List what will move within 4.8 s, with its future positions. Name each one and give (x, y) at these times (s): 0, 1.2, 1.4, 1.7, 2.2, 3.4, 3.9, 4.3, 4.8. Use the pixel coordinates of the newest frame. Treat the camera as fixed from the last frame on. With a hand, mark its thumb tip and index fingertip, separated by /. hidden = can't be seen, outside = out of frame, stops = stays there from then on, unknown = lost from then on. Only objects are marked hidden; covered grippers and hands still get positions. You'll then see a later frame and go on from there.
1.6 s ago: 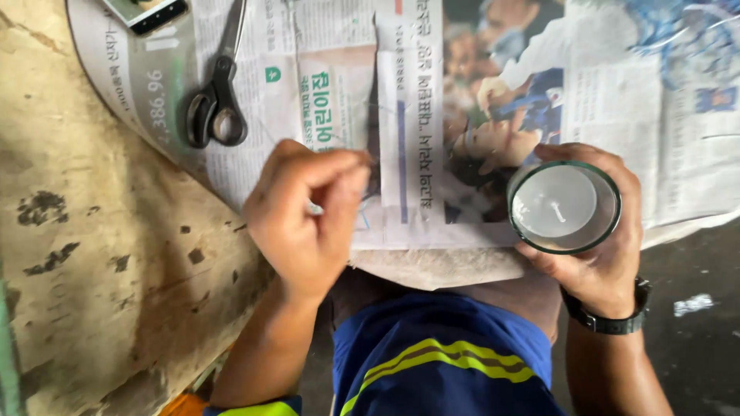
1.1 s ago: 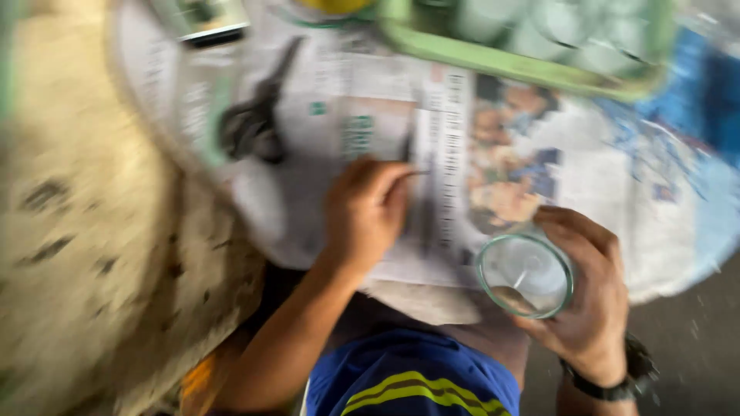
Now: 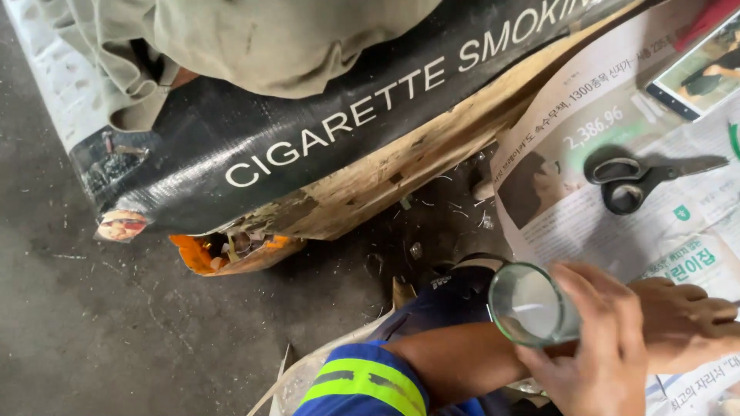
white candle in clear glass: (532, 304) outside outside outside outside hidden hidden hidden hidden
small razor blade: hidden hidden hidden hidden hidden (719, 343) (714, 343) outside outside
left hand: (507, 227)/(521, 220) (711, 348)/(701, 343) (696, 339)/(689, 335) (719, 346)/(702, 342) (733, 345)/(715, 342) (715, 336)/(705, 330) (709, 335)/(701, 329) outside/(735, 378) outside
right hand: (527, 329)/(559, 270) outside outside outside outside outside outside outside outside

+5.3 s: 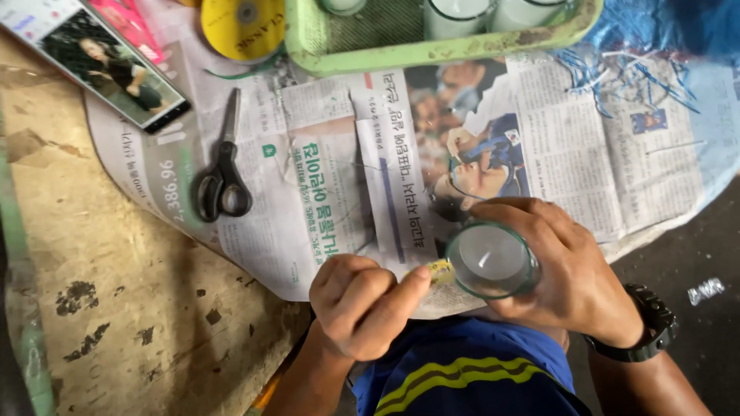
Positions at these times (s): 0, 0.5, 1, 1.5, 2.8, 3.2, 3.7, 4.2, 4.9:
white candle in clear glass: (491, 258) (471, 266) (464, 268) (460, 269) (463, 270) (463, 271) (460, 270) (483, 271) (389, 314)
small razor blade: (439, 270) hidden hidden hidden hidden hidden hidden (358, 242) hidden
left hand: (425, 277)/(423, 271) (439, 282)/(440, 290) (439, 286)/(437, 297) (432, 279)/(436, 292) (436, 270)/(434, 284) (433, 267)/(431, 280) (423, 275)/(431, 282) (349, 245)/(347, 243) (360, 229)/(363, 232)
right hand: (472, 291)/(482, 209) (481, 282)/(461, 227) (480, 282)/(454, 228) (480, 276)/(451, 228) (477, 280)/(454, 231) (479, 280)/(455, 232) (477, 284)/(453, 232) (471, 310)/(477, 220) (385, 301)/(406, 251)

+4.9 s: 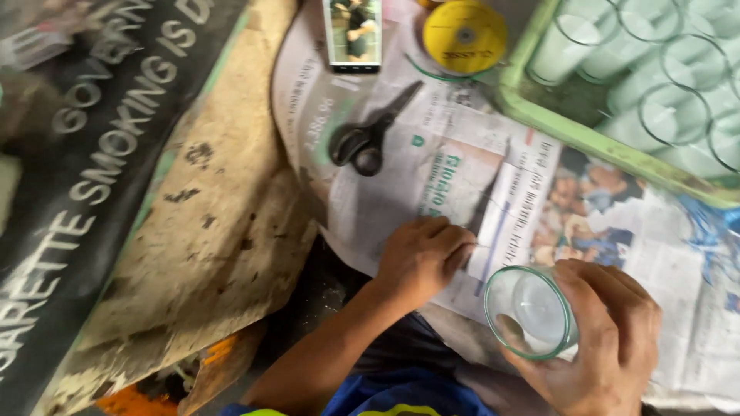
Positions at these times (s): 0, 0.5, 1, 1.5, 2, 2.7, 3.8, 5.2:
white candle in clear glass: (532, 313) (488, 325) outside outside outside hidden hidden hidden
white candle in clear glass: (653, 121) (653, 121) (653, 121) (653, 121) (659, 126) (644, 300) (610, 327) (604, 345)
small razor blade: hidden hidden hidden hidden (482, 251) (480, 243) (609, 357) (570, 323)
left hand: (472, 242)/(469, 246) (463, 247)/(466, 249) (475, 245)/(472, 246) (479, 245)/(475, 243) (479, 250)/(475, 250) (470, 242)/(468, 243) (598, 355)/(592, 349) (554, 327)/(549, 316)
right hand: (500, 306)/(562, 274) (471, 353)/(510, 278) outside outside (668, 153)/(669, 149) (659, 327)/(668, 332) (581, 361)/(639, 301) (559, 361)/(635, 309)

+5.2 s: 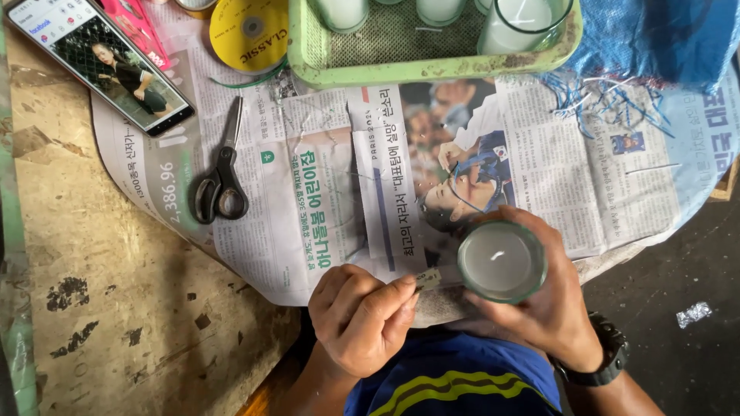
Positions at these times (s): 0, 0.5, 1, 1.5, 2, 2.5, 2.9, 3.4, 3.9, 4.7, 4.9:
white candle in clear glass: (501, 261) (466, 273) (458, 275) (462, 276) (463, 275) (466, 275) (469, 273) stops
small razor blade: (427, 280) (466, 289) (466, 295) hidden hidden hidden hidden hidden (480, 287) hidden hidden
left hand: (408, 295)/(410, 280) (447, 292)/(445, 300) (457, 299)/(445, 302) (453, 288)/(441, 310) (448, 275)/(443, 292) (454, 272)/(444, 293) (460, 278)/(449, 298) (474, 286)/(458, 296) (472, 283)/(456, 299) (459, 271)/(445, 294) (466, 278)/(449, 295)
right hand: (470, 298)/(510, 213) (462, 275)/(469, 240) (467, 278)/(456, 246) (466, 279)/(464, 245) (469, 276)/(466, 244) (472, 282)/(470, 244) (477, 289)/(472, 242) stops

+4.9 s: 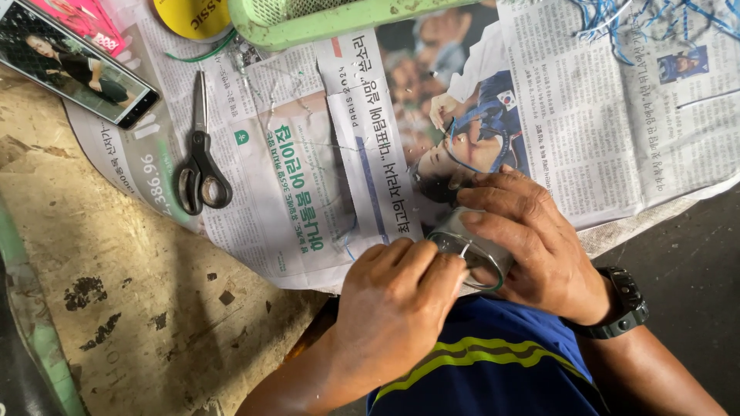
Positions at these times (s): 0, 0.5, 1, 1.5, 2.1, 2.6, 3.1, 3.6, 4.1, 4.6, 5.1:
white candle in clear glass: (469, 251) (471, 248) (467, 249) (499, 226) (337, 300) (292, 339) outside outside outside hidden hidden
white candle in clear glass: hidden hidden hidden outside outside outside outside outside outside (514, 189) (502, 206)
small razor blade: hidden hidden hidden (327, 231) hidden hidden hidden hidden hidden (350, 220) (359, 207)
left hand: (461, 262)/(442, 282) (459, 261)/(438, 270) (444, 264)/(438, 270) (315, 238)/(316, 229) (340, 227)/(351, 228) (346, 240)/(354, 233) (347, 231)/(348, 224) (346, 223)/(348, 217) (345, 230)/(347, 224) (340, 227)/(341, 220) (351, 214)/(351, 211)
right hand: (474, 275)/(470, 218) (471, 273)/(471, 215) (466, 272)/(466, 215) (478, 265)/(502, 177) (380, 271)/(344, 230) (332, 328)/(296, 268) outside outside outside (552, 230)/(564, 212) (475, 253)/(512, 156)

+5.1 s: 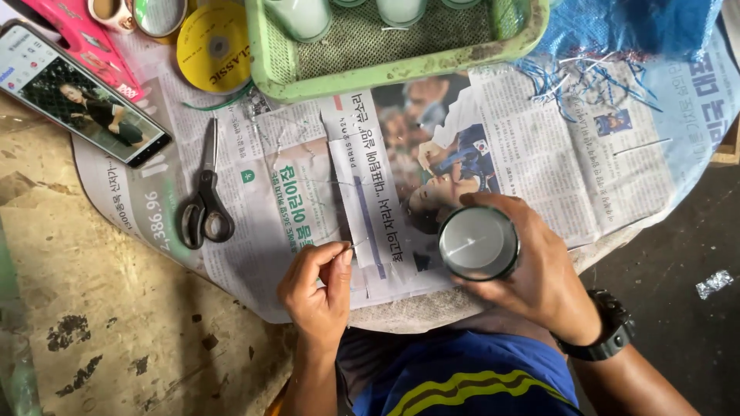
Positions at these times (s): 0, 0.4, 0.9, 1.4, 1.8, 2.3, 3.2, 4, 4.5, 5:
white candle in clear glass: (479, 242) (453, 266) (441, 279) (431, 288) (433, 289) (432, 288) (458, 253) (418, 284) stops
small razor blade: (351, 245) (354, 247) (353, 249) hidden hidden hidden (397, 317) (417, 320) (424, 312) (421, 316)
left hand: (345, 252)/(344, 249) (341, 253)/(340, 249) (340, 257)/(340, 252) (426, 308)/(407, 335) (399, 305)/(403, 309) (413, 310)/(410, 317) (381, 331)/(379, 317) (404, 316)/(390, 336) (401, 319)/(406, 323) (411, 312)/(402, 331)
right hand: (458, 285)/(484, 199) (434, 290)/(453, 224) (429, 294)/(439, 242) (430, 310)/(424, 262) (433, 303)/(423, 262) (435, 307)/(424, 259) (463, 291)/(464, 210) (421, 305)/(405, 269) (425, 307)/(406, 268) (427, 303)/(404, 274)

